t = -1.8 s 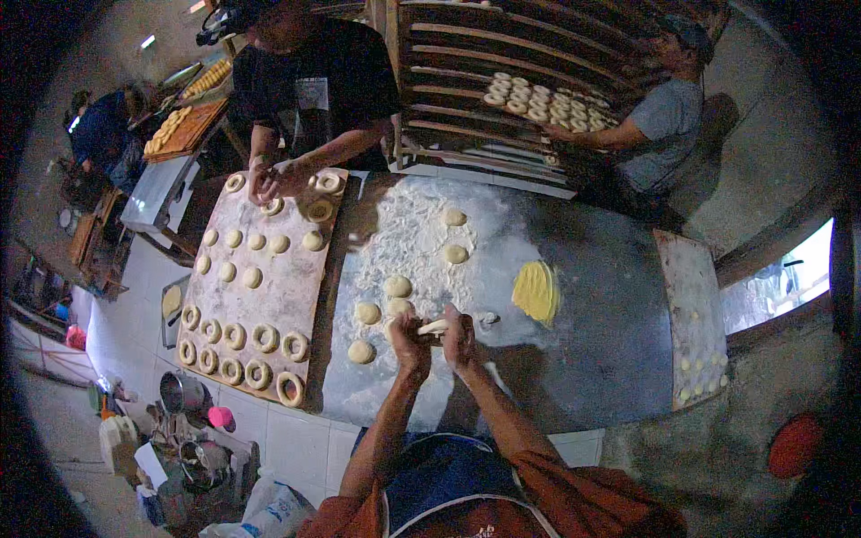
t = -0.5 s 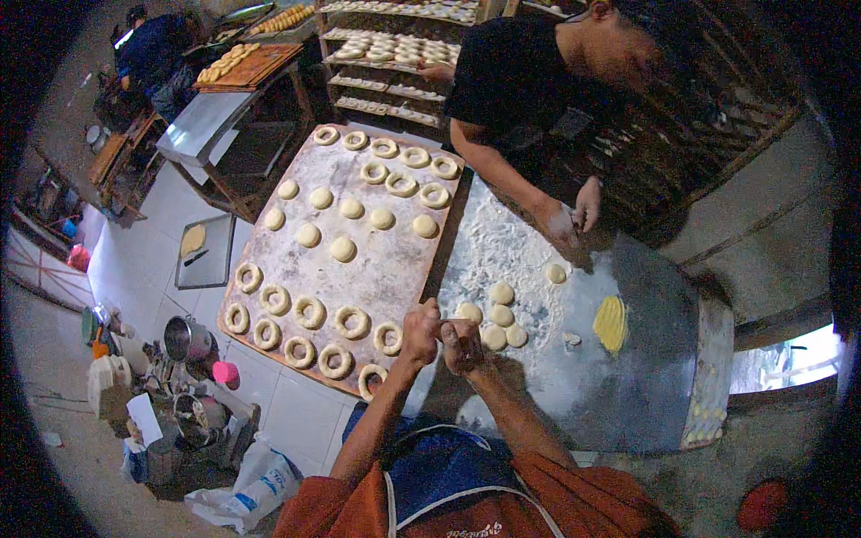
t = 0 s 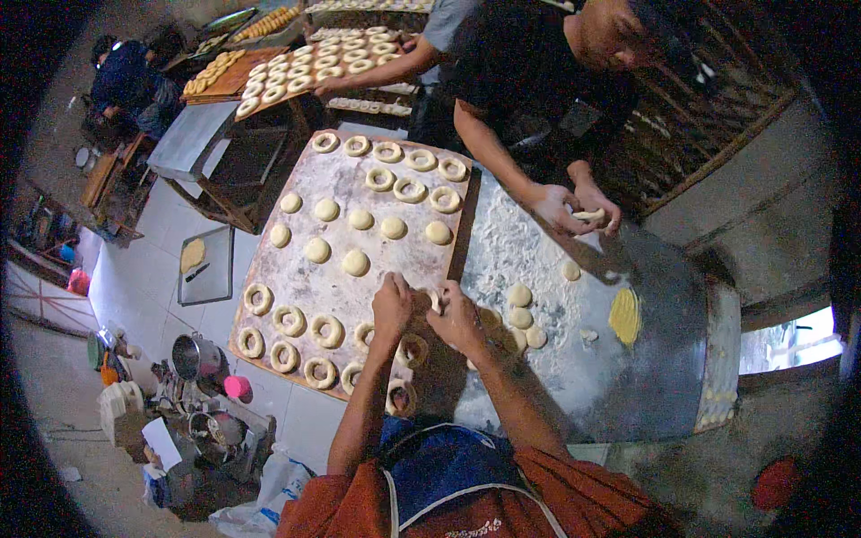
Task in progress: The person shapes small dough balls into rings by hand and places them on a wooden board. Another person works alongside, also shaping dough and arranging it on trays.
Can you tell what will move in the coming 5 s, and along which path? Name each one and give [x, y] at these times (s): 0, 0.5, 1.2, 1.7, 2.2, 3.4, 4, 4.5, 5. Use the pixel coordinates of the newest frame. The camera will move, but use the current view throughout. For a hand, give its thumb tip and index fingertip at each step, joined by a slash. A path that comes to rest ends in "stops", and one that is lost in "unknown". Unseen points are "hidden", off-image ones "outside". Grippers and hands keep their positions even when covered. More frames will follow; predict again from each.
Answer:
pale dough piece: [519, 295] [521, 307] [524, 325] [557, 350] [554, 346] [448, 343] [387, 293] stops
pale dough piece: [488, 319] [488, 319] [488, 319] [488, 319] [488, 319] [488, 319] [487, 320] [486, 321] [527, 338]
pale dough piece: [355, 262] [353, 264] [452, 298] [520, 319] stops
left hand: [402, 277]/[400, 285] [359, 271]/[348, 266] [530, 326]/[525, 321] [563, 354]/[561, 340] [550, 337]/[548, 340] [419, 320]/[435, 327] [372, 286]/[367, 278] [407, 293]/[401, 283] [525, 337]/[522, 333]
right hand: [427, 311]/[441, 284] [517, 300]/[526, 288] [531, 334]/[544, 299] [576, 334]/[567, 313] [567, 337]/[550, 340] [455, 342]/[464, 350] [442, 312]/[456, 276] [496, 326]/[500, 315] [527, 344]/[547, 312]

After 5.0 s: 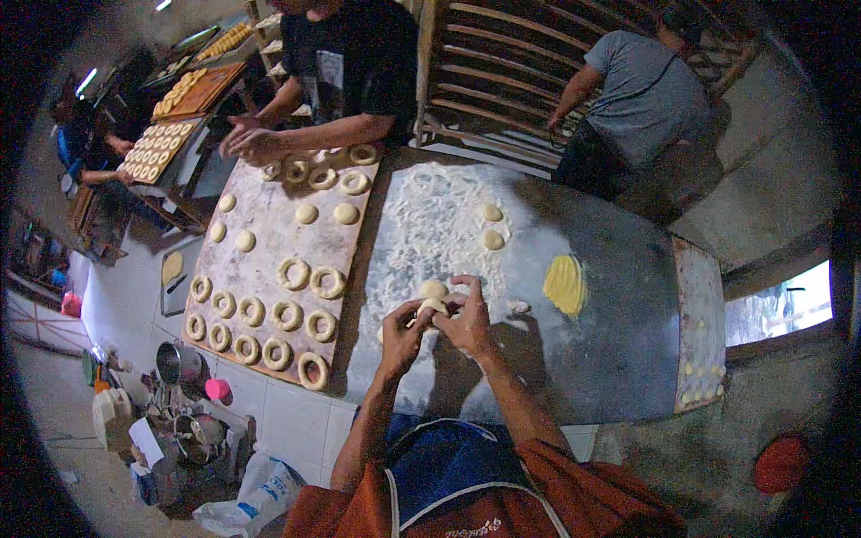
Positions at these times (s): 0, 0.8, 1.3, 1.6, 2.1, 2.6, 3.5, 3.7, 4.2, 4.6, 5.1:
pale dough piece: [432, 308] [472, 318] [435, 323] [400, 319] [293, 304] [265, 276] stops
pale dough piece: [412, 321] [412, 321] [412, 321] [412, 321] [412, 321] [412, 321] [426, 316] [442, 308] [469, 331] [468, 330] [436, 322]
pale dough piece: [245, 241] [245, 241] [245, 241] [245, 241] [245, 241] [245, 241] [380, 270] [407, 261] stops
left hand: [429, 307]/[432, 305] [452, 306]/[457, 308] [421, 304]/[427, 315] [382, 299]/[389, 313] [277, 289]/[283, 300] [261, 270]/[257, 271] [356, 265]/[346, 255] [435, 312]/[436, 307] [467, 333]/[459, 319] [444, 317]/[451, 319] [432, 311]/[431, 316]
right hand: [437, 315]/[455, 281] [475, 296]/[463, 313] [446, 307]/[439, 314] [413, 298]/[403, 316] [300, 309]/[304, 305] [311, 294]/[314, 259] [427, 322]/[439, 306] [443, 321]/[464, 299] [485, 306]/[474, 314] [469, 315]/[459, 326] [438, 326]/[437, 311]

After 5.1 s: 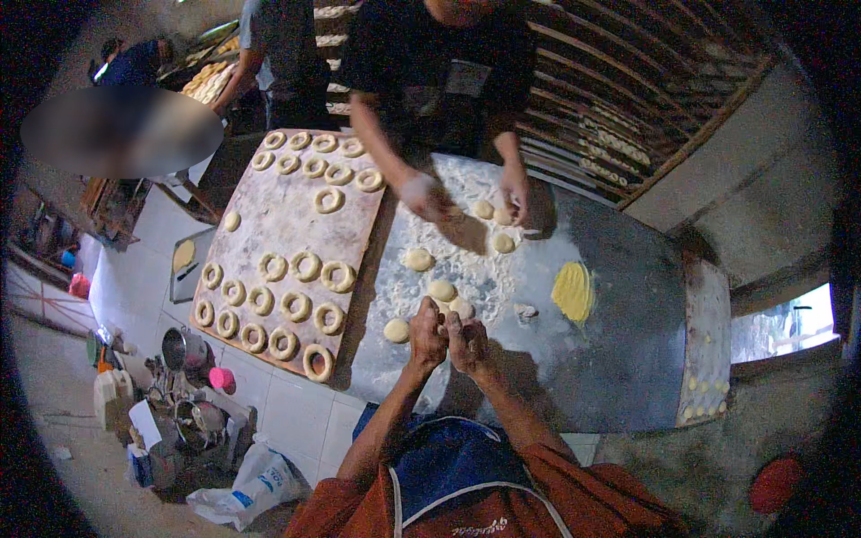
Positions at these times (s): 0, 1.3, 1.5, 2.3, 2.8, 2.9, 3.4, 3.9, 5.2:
pale dough piece: [443, 320] [247, 253] stops
pale dough piece: [418, 260] [418, 260] [418, 260] [444, 292] [464, 313] [470, 312] [437, 310] [337, 294] [220, 243]
left hand: [439, 309]/[438, 315] [246, 254]/[241, 249] [245, 258]/[237, 254] [439, 293]/[441, 288] [455, 310]/[452, 302] [449, 300]/[449, 297] [421, 297]/[426, 306] [313, 280]/[319, 282] [236, 248]/[227, 245]
right hand: [444, 325]/[445, 310] [291, 283]/[297, 249] [392, 284]/[396, 262] [442, 302]/[464, 269] [486, 290]/[471, 307] [498, 289]/[478, 304] [439, 299]/[436, 298] [323, 293]/[326, 277] [429, 326]/[431, 314]

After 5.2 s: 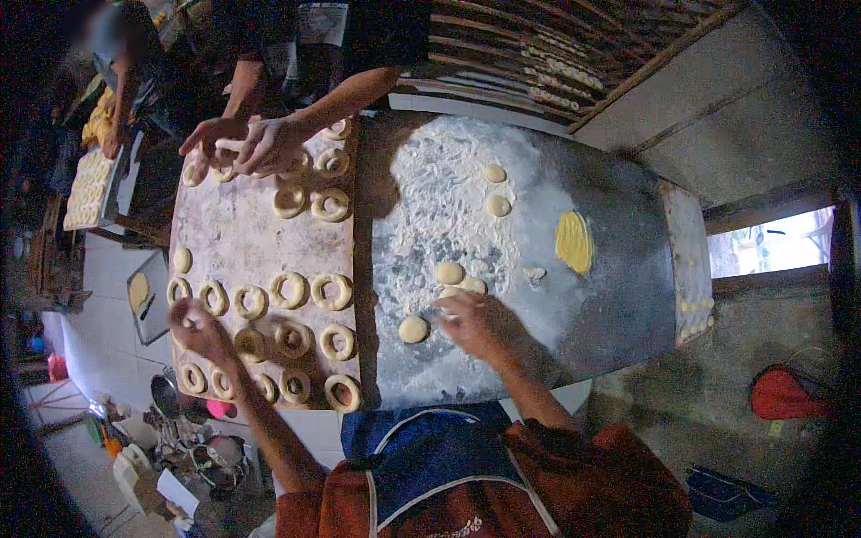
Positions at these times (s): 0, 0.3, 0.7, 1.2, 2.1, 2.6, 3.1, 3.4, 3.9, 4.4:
pale dough piece: [413, 330] [426, 326] [471, 335] [506, 344] [442, 327] [382, 325] [337, 232] [334, 237] [329, 242] [329, 242]
pale dough piece: [448, 273] [448, 273] [448, 273] [448, 273] [448, 273] [448, 273] [448, 273] [450, 275] [454, 279] [502, 305]
left hand: [198, 299]/[186, 298] [394, 338]/[389, 332] [470, 342]/[464, 336] [498, 349]/[487, 334] [389, 316]/[410, 321] [345, 304]/[360, 312] [306, 229]/[303, 234] [321, 241]/[307, 234] [457, 287]/[452, 278] [504, 318]/[494, 297]
right hand: [445, 317]/[443, 304] [431, 329]/[436, 318] [473, 340]/[479, 319] [514, 330]/[497, 310] [453, 309]/[443, 322] [377, 312]/[399, 322] [343, 249]/[352, 223] [439, 266]/[441, 243] [460, 286]/[474, 257] [504, 288]/[497, 271]

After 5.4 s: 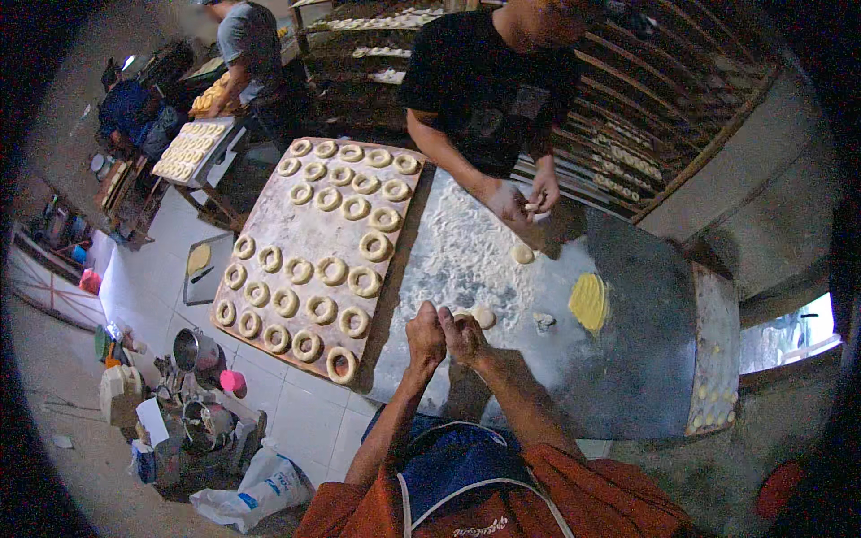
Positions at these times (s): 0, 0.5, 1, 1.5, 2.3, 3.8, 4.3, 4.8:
pale dough piece: [443, 324] [371, 288] [347, 263] [328, 252] [337, 235] stops
pale dough piece: [483, 316] [483, 316] [483, 316] [483, 316] [483, 316] [502, 330] [430, 312] [359, 284]
left hand: [436, 307]/[434, 319] [349, 272]/[359, 282] [335, 243]/[337, 257] [313, 231]/[319, 247] [357, 248]/[348, 239] [475, 311]/[480, 314] [415, 296]/[419, 308] [361, 272]/[355, 280]
right hand: [443, 312]/[447, 330] [370, 267]/[373, 288] [347, 245]/[358, 260] [327, 251]/[334, 247] [506, 329]/[514, 317] [528, 311]/[509, 321] [431, 298]/[433, 315] [355, 266]/[359, 287]

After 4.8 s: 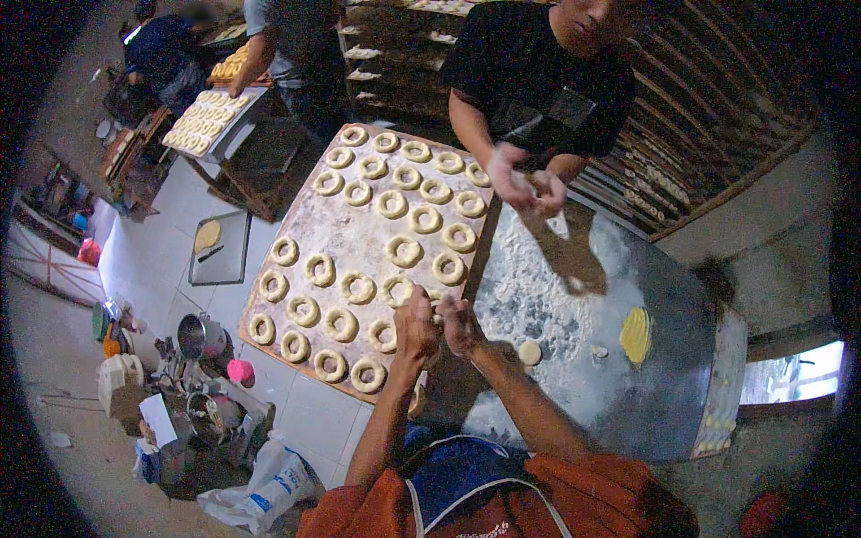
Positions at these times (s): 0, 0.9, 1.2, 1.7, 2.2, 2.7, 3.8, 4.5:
pale dough piece: [437, 313] [368, 235] stops
pale dough piece: [529, 352] [529, 352] [529, 352] [546, 362] [567, 374] [526, 339] [329, 222] [334, 234]
left hand: [436, 298]/[427, 305] [356, 290]/[355, 284] [463, 358]/[463, 351] [544, 366]/[541, 359] [564, 383]/[560, 362] [485, 325]/[502, 335] [302, 218]/[314, 227] [336, 344]/[331, 336]
right hand: [437, 296]/[433, 314] [487, 316]/[494, 295] [540, 359]/[545, 346] [544, 370]/[560, 344] [571, 352]/[560, 357] [532, 312]/[517, 330] [337, 232]/[348, 221] [525, 353]/[531, 344]

